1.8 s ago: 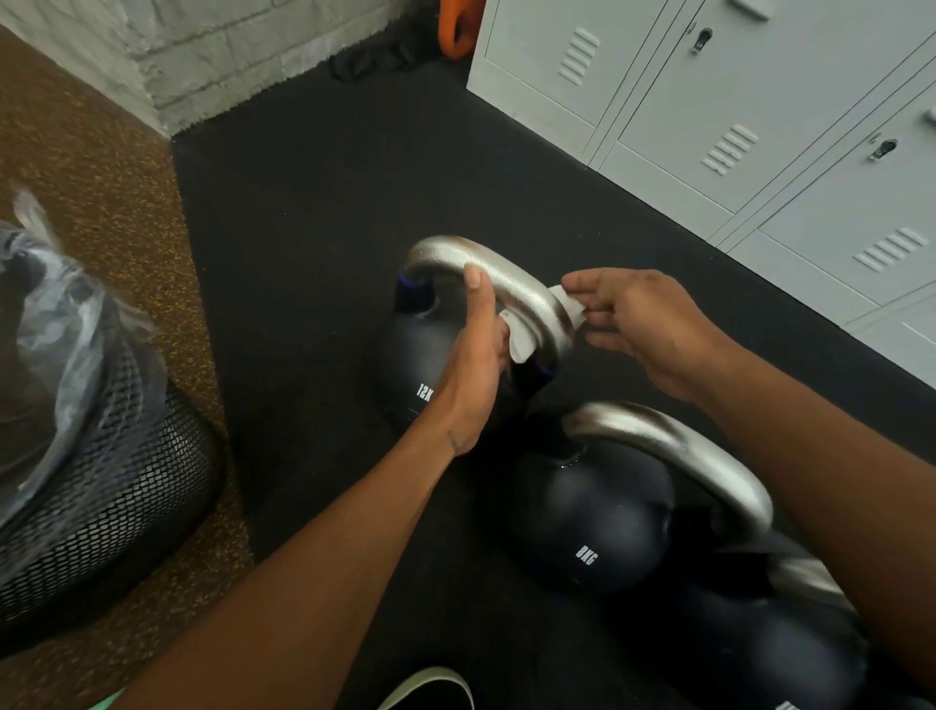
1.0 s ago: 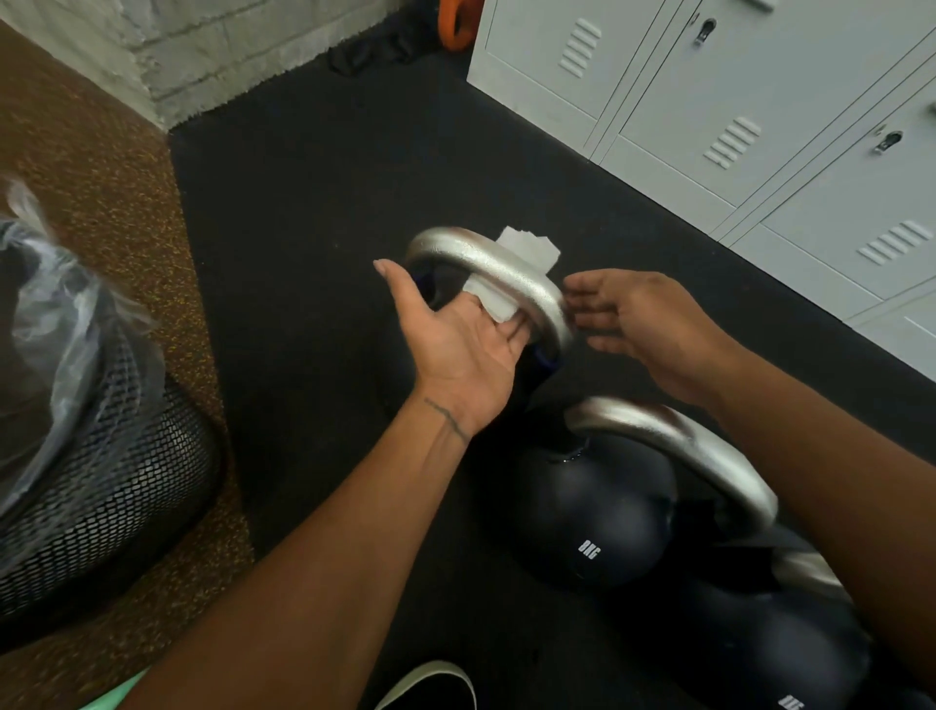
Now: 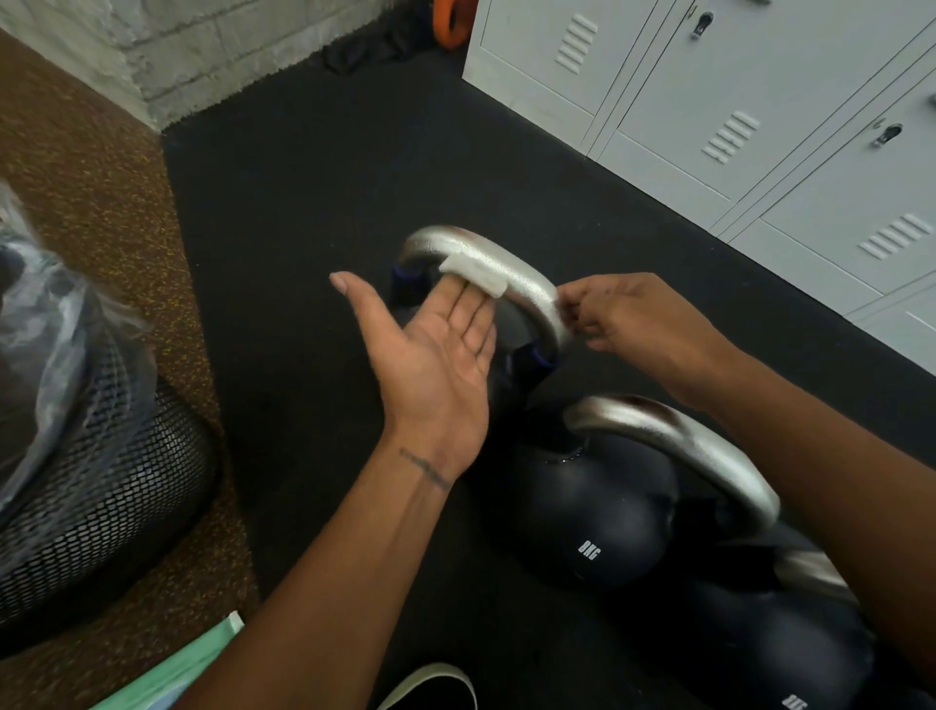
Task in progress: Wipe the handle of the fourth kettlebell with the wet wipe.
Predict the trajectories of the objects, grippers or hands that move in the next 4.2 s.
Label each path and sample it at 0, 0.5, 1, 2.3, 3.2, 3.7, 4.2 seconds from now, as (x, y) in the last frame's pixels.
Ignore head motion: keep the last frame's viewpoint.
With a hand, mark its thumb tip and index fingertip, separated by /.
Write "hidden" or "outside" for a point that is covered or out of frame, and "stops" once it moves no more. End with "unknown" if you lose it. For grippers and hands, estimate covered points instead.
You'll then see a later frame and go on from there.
white wet wipe: (474, 274) (458, 240) hidden hidden (452, 222) (444, 270) (460, 234)
left hand: (362, 267)/(474, 271) (557, 295)/(466, 242) (509, 226)/(505, 230) (530, 199)/(462, 256) (483, 291)/(446, 223) (457, 149)/(451, 254) (430, 218)/(469, 214)

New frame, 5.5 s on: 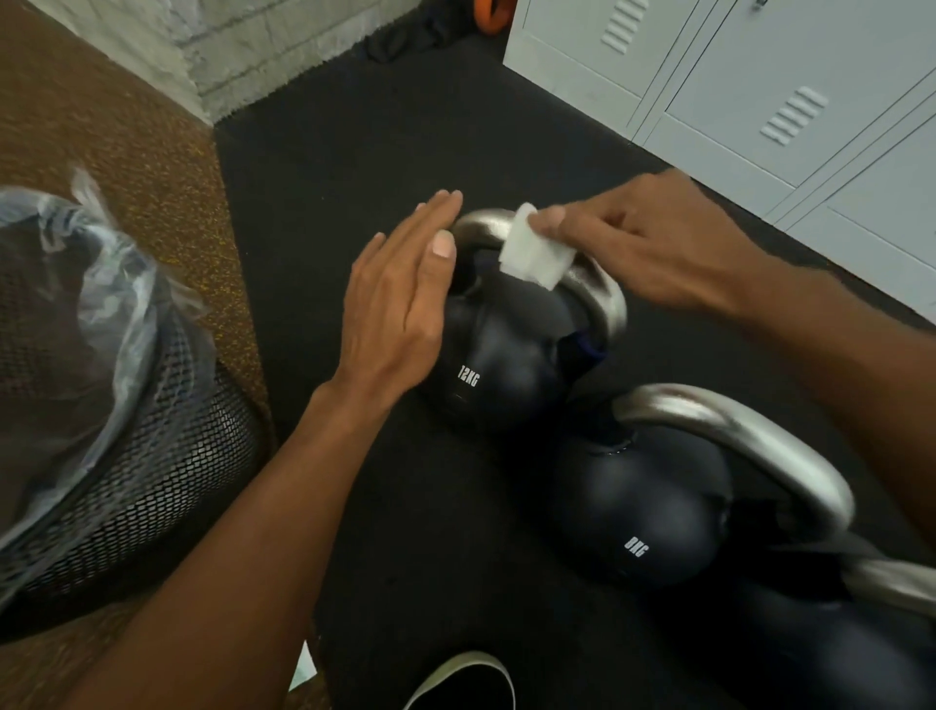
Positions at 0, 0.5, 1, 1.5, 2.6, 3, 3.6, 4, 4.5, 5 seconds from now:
white wet wipe: (535, 249) (586, 302) (587, 250) (611, 283) (462, 212) (442, 236) (458, 226) (437, 241) (479, 258) (480, 257)
left hand: (433, 234)/(449, 195) (467, 237)/(479, 206) (476, 244)/(479, 206) (480, 241)/(480, 206) (371, 219)/(389, 190) (388, 206)/(424, 200) (462, 259)/(443, 226) (472, 231)/(482, 239) (436, 250)/(493, 248) (426, 266)/(494, 257)
right hand: (550, 205)/(558, 240) (614, 309)/(592, 300) (605, 187)/(563, 265) (641, 210)/(604, 288) (466, 276)/(478, 228) (441, 200)/(463, 221) (572, 213)/(544, 237) (568, 232)/(566, 249) (579, 235)/(566, 251) (580, 239)/(572, 248)

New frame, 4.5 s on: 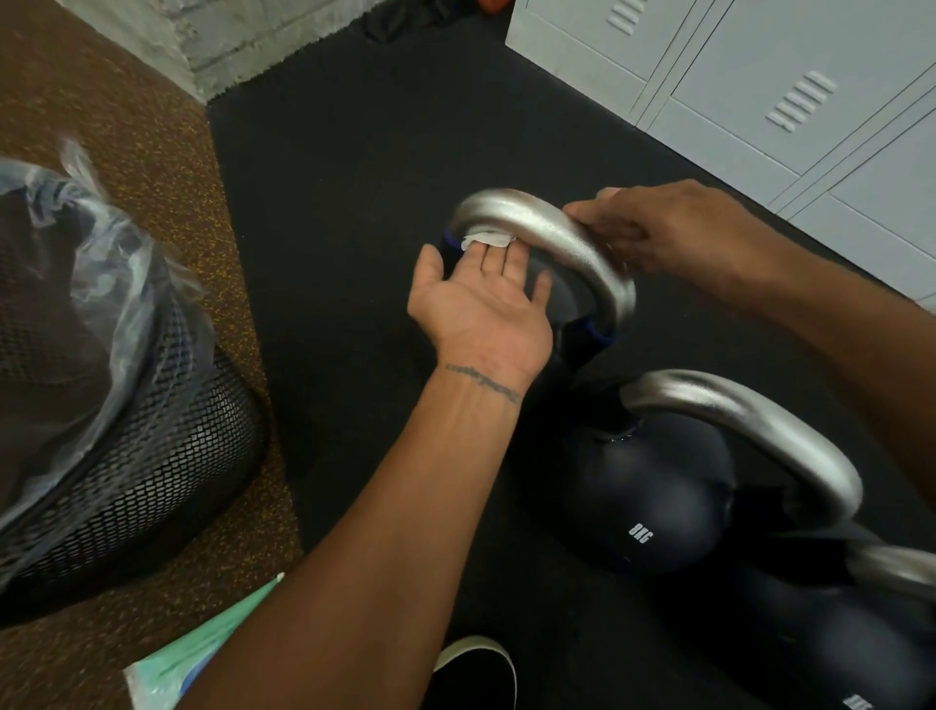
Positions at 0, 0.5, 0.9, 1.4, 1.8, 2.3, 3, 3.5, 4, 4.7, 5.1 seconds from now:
white wet wipe: (486, 239) (487, 239) (478, 228) (476, 185) (498, 246) (453, 218) (499, 248) (489, 187) (490, 234) (566, 238) (586, 286)
left hand: (442, 230)/(500, 229) (432, 246)/(500, 239) (417, 233)/(472, 237) (425, 158)/(490, 168) (489, 113)/(506, 218) (463, 97)/(496, 193) (505, 119)/(504, 240) (460, 150)/(506, 194) (429, 213)/(488, 236) (472, 241)/(540, 227) (479, 244)/(573, 258)
right hand: (591, 215)/(576, 232) (592, 219)/(581, 230) (595, 228)/(584, 230) (596, 229)/(577, 239) (589, 224)/(564, 241) (597, 230)/(565, 243) (591, 219)/(560, 244) (600, 232)/(562, 249) (609, 240)/(567, 242) (615, 195)/(587, 213) (621, 184)/(590, 227)

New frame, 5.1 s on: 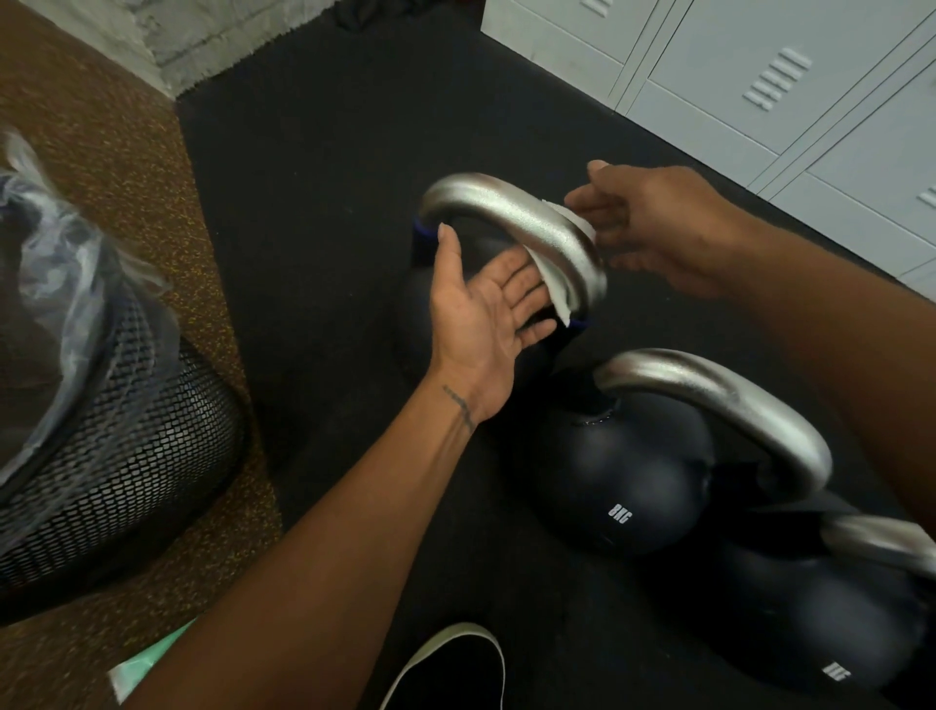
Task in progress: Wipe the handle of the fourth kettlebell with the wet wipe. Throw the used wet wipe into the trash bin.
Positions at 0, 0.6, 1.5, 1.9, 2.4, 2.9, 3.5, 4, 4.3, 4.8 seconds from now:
white wet wipe: (556, 269) (602, 265) (582, 265) (572, 237) (454, 184) (614, 269) (709, 302) (741, 378) (761, 351) hidden
left hand: (445, 230)/(543, 242) (463, 155)/(492, 232) (473, 202)/(525, 238) (496, 209)/(518, 245) (430, 228)/(452, 245) (558, 254)/(563, 209) (691, 305)/(655, 245) (647, 372)/(671, 367) (607, 369)/(688, 190) unknown
right hand: (586, 164)/(559, 210) (615, 192)/(591, 263) (607, 281)/(595, 301) (607, 269)/(573, 219) (475, 188)/(466, 182) (654, 250)/(629, 243) (739, 305)/(694, 255) (827, 368)/(718, 265) (886, 339)/(915, 234) unknown

